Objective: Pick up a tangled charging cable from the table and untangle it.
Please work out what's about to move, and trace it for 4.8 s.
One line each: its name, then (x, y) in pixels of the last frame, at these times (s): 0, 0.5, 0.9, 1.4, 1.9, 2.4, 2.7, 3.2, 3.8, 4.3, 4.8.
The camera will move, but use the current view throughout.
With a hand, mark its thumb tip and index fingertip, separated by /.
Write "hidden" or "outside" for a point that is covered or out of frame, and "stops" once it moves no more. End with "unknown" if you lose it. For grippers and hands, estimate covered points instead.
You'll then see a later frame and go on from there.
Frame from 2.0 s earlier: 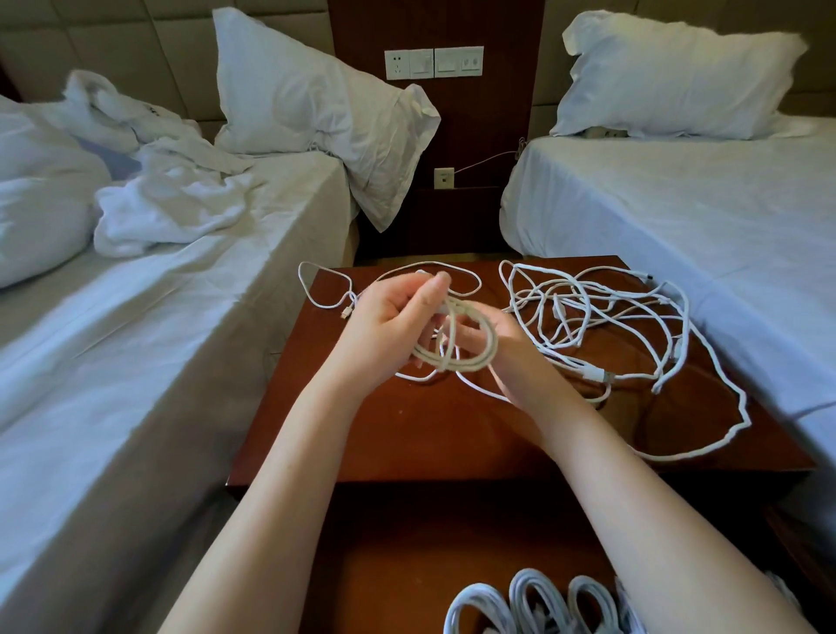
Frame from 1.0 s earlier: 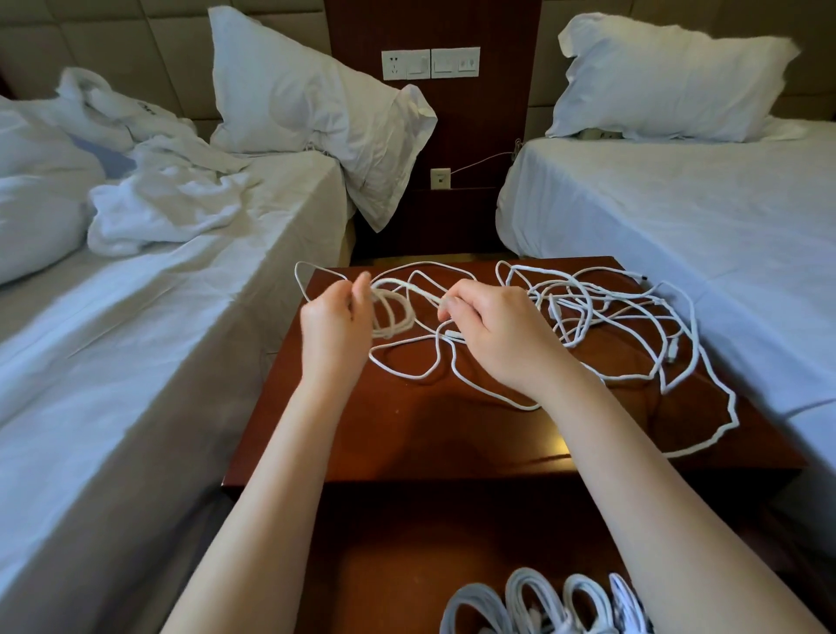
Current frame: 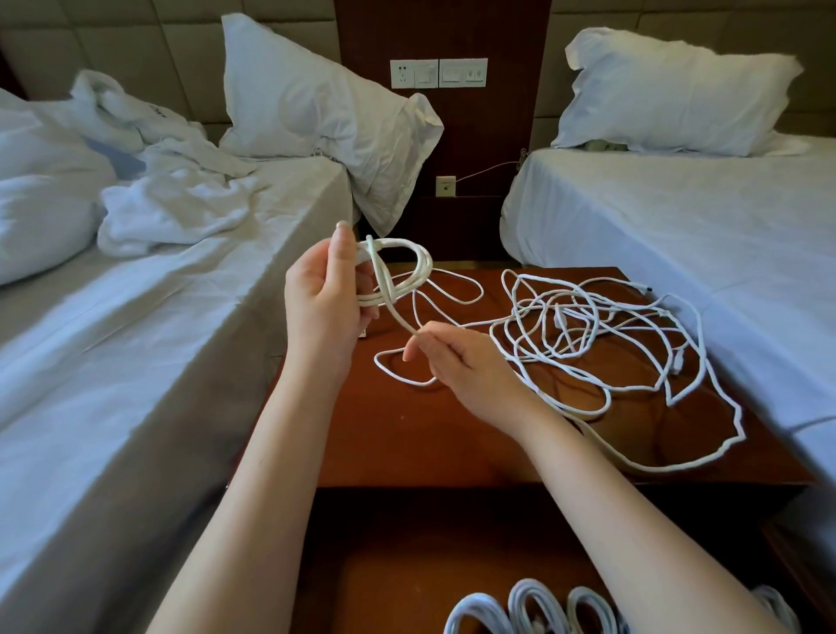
off-white coiled USB cable: (389, 272) (454, 326) (462, 344) (405, 317) (388, 294) (409, 284) (438, 327) (435, 360) (442, 344) (442, 319) (432, 303)
left hand: (342, 222)/(381, 261) (446, 263)/(455, 308) (459, 291)/(461, 324) (382, 272)/(383, 318) (344, 254)/(357, 296) (371, 235)/(395, 275) (433, 269)/(437, 312) (446, 309)/(437, 342) (443, 297)/(432, 309) (435, 284)/(447, 310) (451, 309)/(425, 275)
right hand: (416, 332)/(406, 360) (453, 306)/(463, 333) (475, 288)/(490, 308) (430, 308)/(429, 335) (406, 343)/(407, 366) (422, 335)/(432, 371) (429, 328)/(450, 353) (449, 331)/(446, 347) (453, 318)/(455, 330) (462, 302)/(462, 295) (467, 295)/(466, 288)

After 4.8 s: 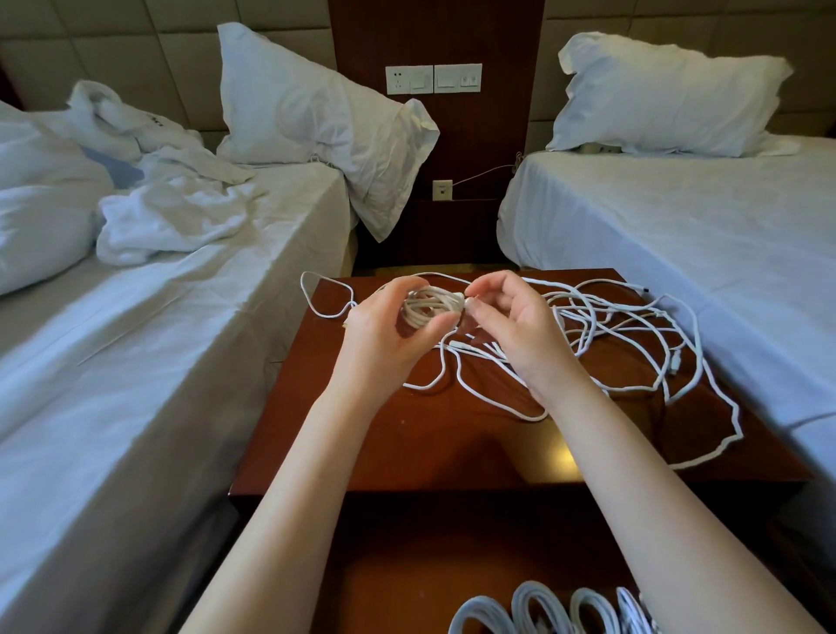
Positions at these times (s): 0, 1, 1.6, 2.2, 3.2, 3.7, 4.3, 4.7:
off-white coiled USB cable: (431, 307) (443, 329) (425, 344) (431, 336) (441, 329) (436, 332) (423, 334) (431, 356)
left hand: (449, 313)/(423, 280) (432, 305)/(443, 306) (410, 322)/(415, 325) (413, 314)/(418, 318) (423, 289)/(419, 299) (427, 301)/(436, 338) (401, 308)/(400, 343) (413, 325)/(409, 356)
right hand: (466, 299)/(464, 292) (466, 314)/(455, 290) (451, 332)/(450, 329) (453, 325)/(457, 332) (450, 316)/(461, 339) (442, 324)/(452, 339) (443, 345)/(449, 346) (443, 354)/(443, 363)

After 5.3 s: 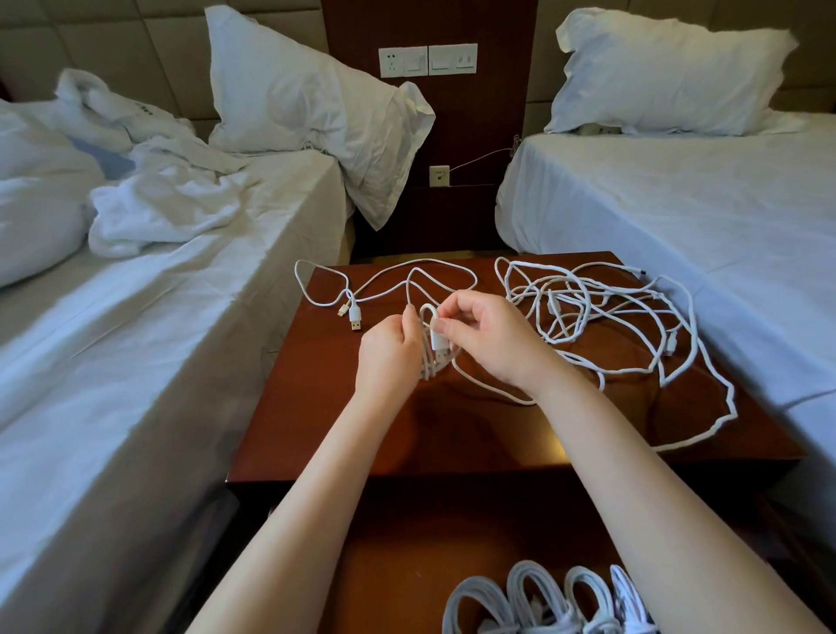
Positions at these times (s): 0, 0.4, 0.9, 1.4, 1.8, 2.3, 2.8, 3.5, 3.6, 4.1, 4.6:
off-white coiled USB cable: (432, 342) (434, 338) (425, 340) (424, 343) (419, 343) (414, 352) (390, 314) (382, 308) (381, 308) (388, 331) (391, 438)
left hand: (407, 300)/(414, 342) (400, 298)/(415, 329) (396, 299)/(412, 325) (403, 298)/(412, 326) (396, 291)/(414, 313) (396, 297)/(412, 329) (344, 278)/(367, 307) (321, 266)/(359, 293) (326, 266)/(360, 292) (354, 270)/(372, 298) (365, 359)/(377, 396)
right hand: (431, 318)/(431, 327) (443, 303)/(439, 312) (435, 313)/(433, 320) (432, 320)/(431, 342) (426, 328)/(412, 348) (421, 368)/(417, 364) (415, 324)/(430, 337) (397, 362)/(396, 362) (395, 360)/(395, 360) (415, 303)/(403, 303) (411, 400)/(411, 431)

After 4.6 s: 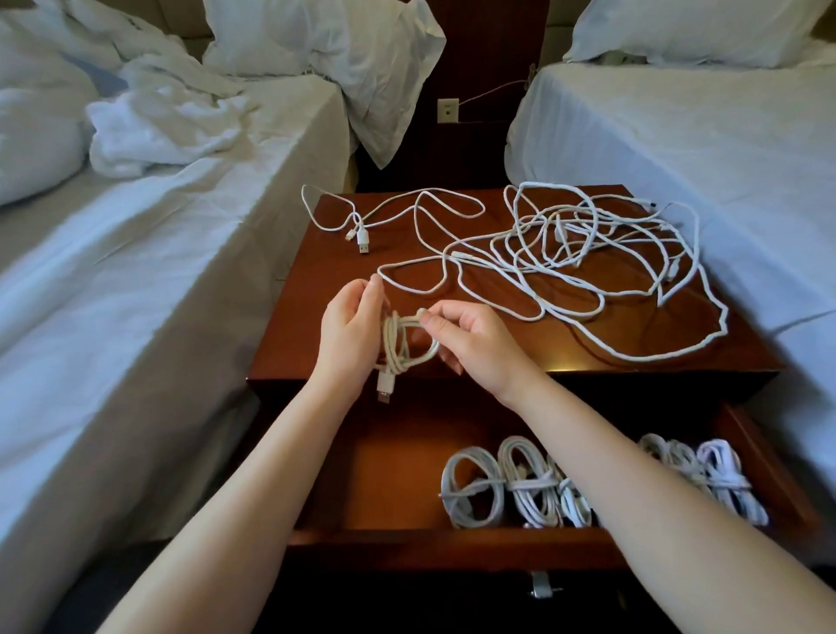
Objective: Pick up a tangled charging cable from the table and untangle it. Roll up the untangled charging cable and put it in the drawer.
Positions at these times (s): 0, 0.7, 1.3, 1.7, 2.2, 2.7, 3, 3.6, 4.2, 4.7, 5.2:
off-white coiled USB cable: (400, 344) (393, 428) (404, 468) (406, 499) (411, 506) (413, 493) stops
white USB charging cable: (417, 207) (417, 207) (417, 207) (417, 207) (417, 207) (417, 207) (417, 207) (417, 207) (416, 209) (391, 210) (438, 218)
left hand: (375, 271)/(387, 305) (370, 338)/(367, 373) (406, 428)/(409, 400) (407, 467)/(408, 471) (414, 466)/(413, 462) (404, 292)/(412, 313) (400, 241)/(410, 248) (432, 252)/(419, 265) (370, 223)/(377, 229) (446, 218)/(447, 249) (441, 202)/(434, 240)
right hand: (420, 308)/(419, 339) (387, 471)/(415, 454) (408, 409)/(414, 420) (414, 398)/(412, 403) (411, 407)/(407, 412) (447, 286)/(438, 288) (461, 253)/(460, 254) (459, 273)/(453, 269) (459, 270)/(458, 271) (449, 233)/(437, 196) (448, 223)/(447, 231)

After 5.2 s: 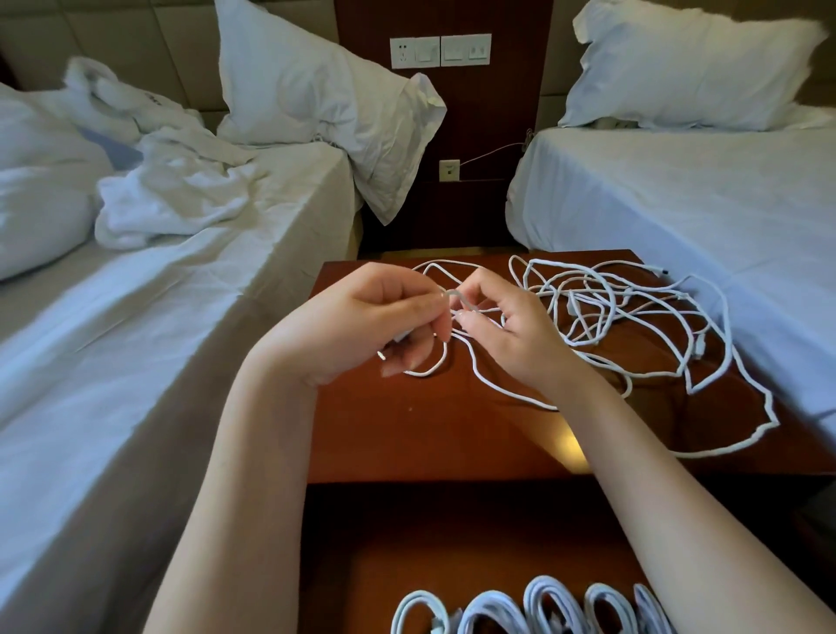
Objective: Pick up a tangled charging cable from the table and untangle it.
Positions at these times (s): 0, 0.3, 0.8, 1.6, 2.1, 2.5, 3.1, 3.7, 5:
white USB charging cable: (444, 301) (494, 314) (432, 272) (415, 307) (459, 336) (440, 295) (338, 273) (438, 309) (311, 269)
tangled bunch of white cables: (609, 316) (609, 316) (609, 316) (609, 316) (609, 316) (609, 316) (609, 316) (609, 316) (592, 328)
left hand: (449, 298)/(442, 339) (473, 350)/(487, 372) (452, 260)/(486, 269) (387, 292)/(400, 318) (485, 333)/(484, 364) (466, 285)/(484, 312) (331, 247)/(357, 257) (450, 288)/(443, 352) (322, 256)/(352, 274)
right hand: (455, 308)/(454, 316) (501, 249)/(486, 274) (396, 380)/(412, 402) (458, 289)/(455, 298) (491, 268)/(482, 271) (402, 351)/(420, 378) (440, 325)/(459, 349) (470, 276)/(459, 281) (408, 366)/(422, 381)

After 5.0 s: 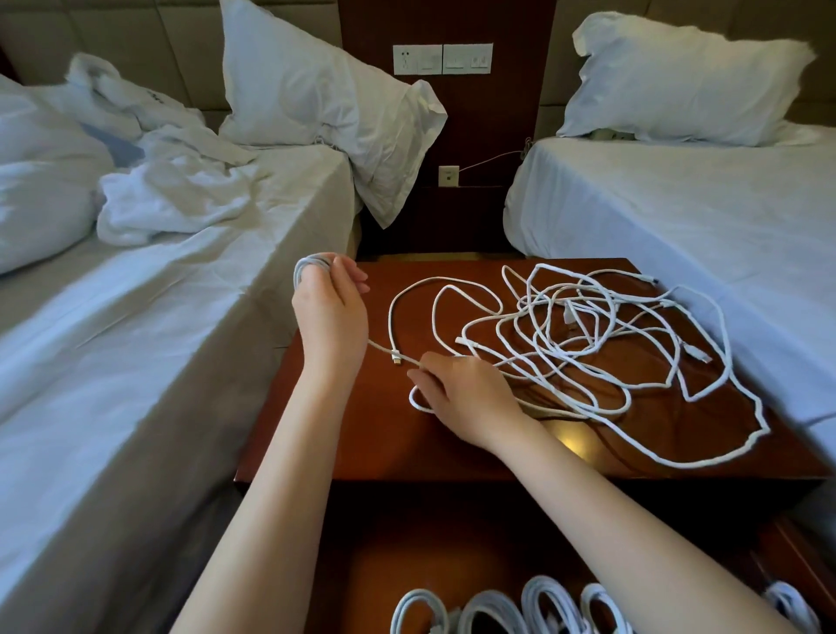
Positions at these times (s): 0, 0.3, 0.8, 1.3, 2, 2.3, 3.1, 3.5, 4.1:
white USB charging cable: (317, 269) (340, 299) (430, 352) (448, 329) (363, 288) (333, 284) (436, 359) (451, 359) (413, 281)
tangled bunch of white cables: (590, 333) (584, 329) (592, 340) (584, 342) (575, 353) (557, 351) (590, 357) (575, 359) (575, 359)
left hand: (328, 258)/(358, 275) (347, 305)/(356, 317) (464, 321)/(433, 375) (466, 309)/(469, 346) (350, 264)/(370, 273) (342, 278)/(355, 301) (471, 331)/(454, 383) (475, 319)/(489, 378) (396, 240)/(440, 267)
right hand: (410, 368)/(424, 382) (445, 339)/(460, 359) (486, 309)/(477, 326) (457, 345)/(453, 357) (423, 361)/(432, 372) (443, 358)/(462, 375) (487, 307)/(480, 321) (480, 313)/(461, 329) (436, 349)/(437, 355)

